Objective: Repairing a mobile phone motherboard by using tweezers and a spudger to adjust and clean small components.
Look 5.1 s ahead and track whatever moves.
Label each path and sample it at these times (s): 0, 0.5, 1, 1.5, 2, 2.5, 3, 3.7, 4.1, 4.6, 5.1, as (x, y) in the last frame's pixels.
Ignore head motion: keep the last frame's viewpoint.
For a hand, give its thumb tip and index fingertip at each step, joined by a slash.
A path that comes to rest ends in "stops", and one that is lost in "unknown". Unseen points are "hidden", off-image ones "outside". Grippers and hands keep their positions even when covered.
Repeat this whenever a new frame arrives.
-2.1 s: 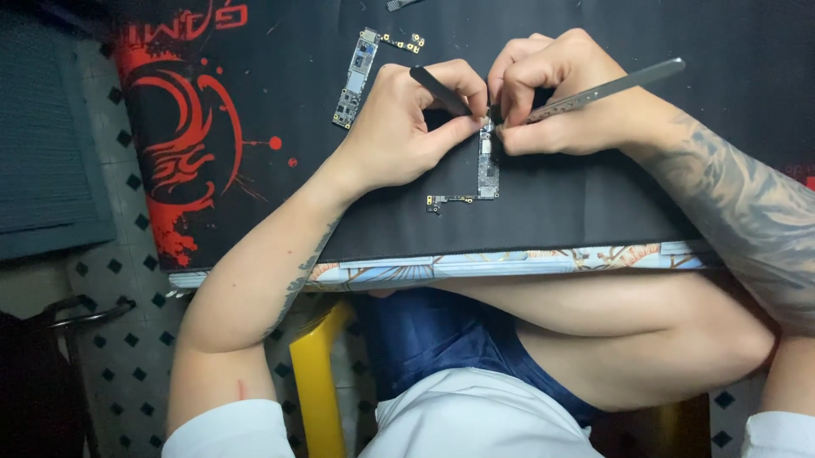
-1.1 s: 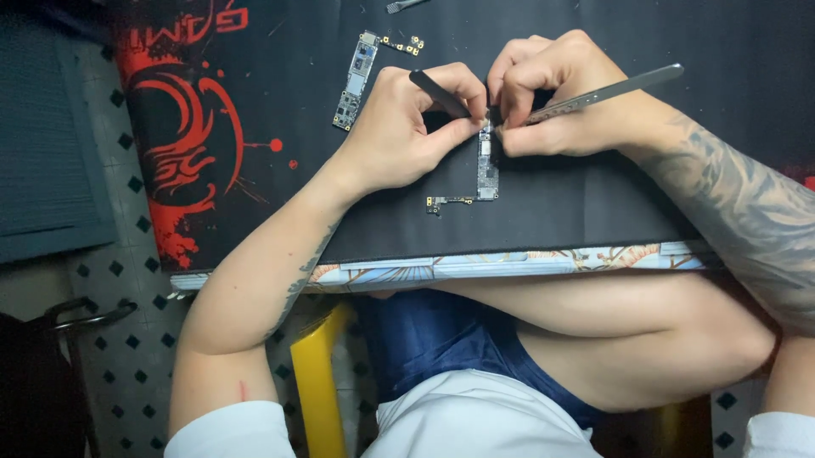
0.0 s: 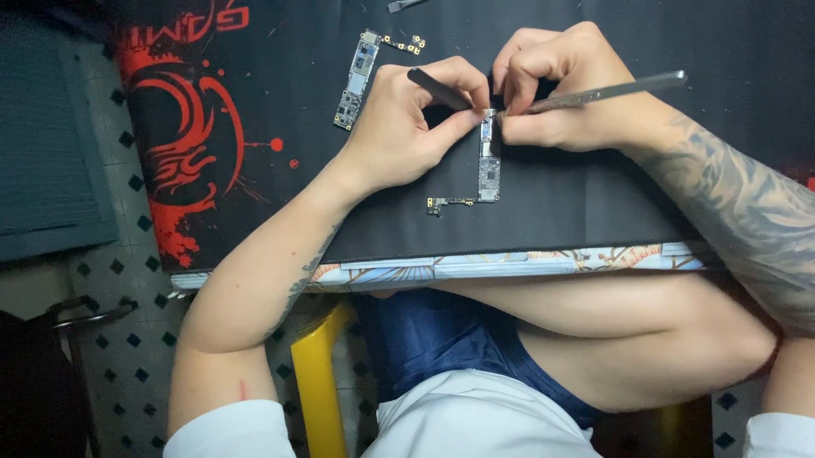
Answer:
right hand: (491, 126)/(531, 121) (500, 128)/(529, 127) (492, 124)/(523, 121) (498, 128)/(527, 128) (501, 134)/(529, 129) (501, 135)/(530, 132) (498, 134)/(529, 131) stops

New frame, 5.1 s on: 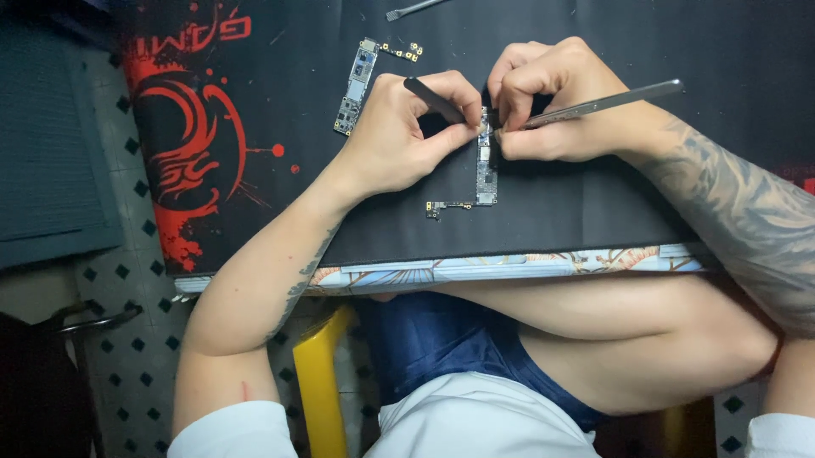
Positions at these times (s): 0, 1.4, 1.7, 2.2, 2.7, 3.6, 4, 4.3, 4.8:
silver perforated tweezers: (595, 106) (595, 105) (594, 106) (591, 101) (604, 85) (620, 88) (587, 123) stops
black tweezers: (436, 100) (437, 100) (438, 101) (437, 99) (439, 102) (448, 131) (450, 125) stops
left hand: (478, 125)/(472, 131) (477, 124)/(472, 129) (477, 123)/(472, 133) (477, 124)/(472, 129) (477, 123)/(472, 133) (488, 148)/(489, 154) stops
right hand: (492, 142)/(529, 138) (492, 144)/(522, 141) (497, 147)/(522, 145) (489, 143)/(523, 140) (503, 96)/(536, 96) (516, 125)/(543, 115) (508, 172)/(523, 167) stops

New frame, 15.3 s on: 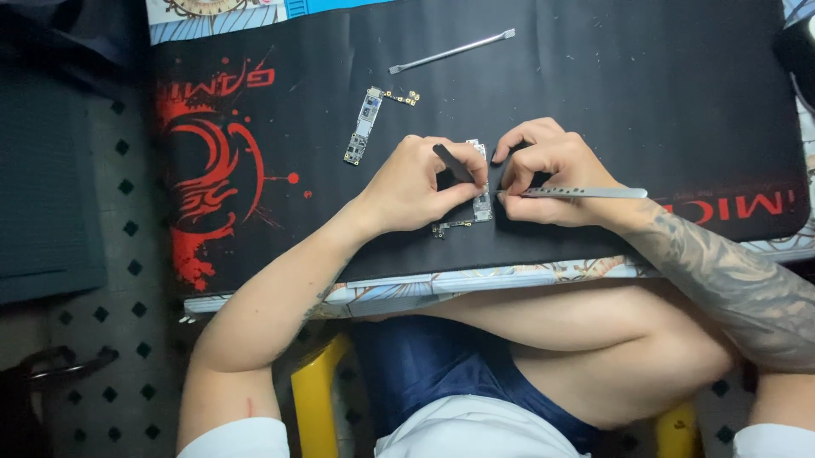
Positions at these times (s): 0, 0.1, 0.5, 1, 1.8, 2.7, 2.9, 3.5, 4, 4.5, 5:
right hand: (502, 194)/(515, 202) (500, 200)/(516, 208) (499, 207)/(517, 212) (501, 203)/(518, 208) (498, 209)/(520, 217) (495, 210)/(512, 218) (496, 213)/(516, 219) (495, 214)/(507, 220) (499, 206)/(517, 217) stops

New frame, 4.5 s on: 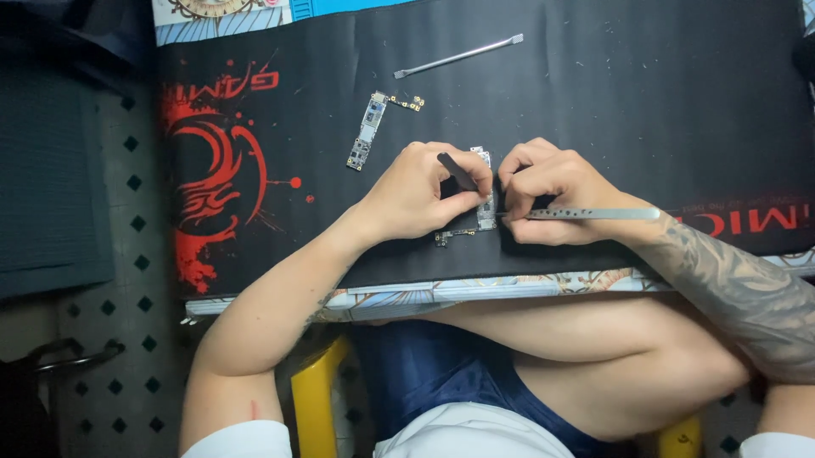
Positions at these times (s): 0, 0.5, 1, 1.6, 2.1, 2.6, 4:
silver perforated tweezers: (582, 214) (582, 217) (582, 218) (570, 221) (572, 222) (570, 220) (565, 223)

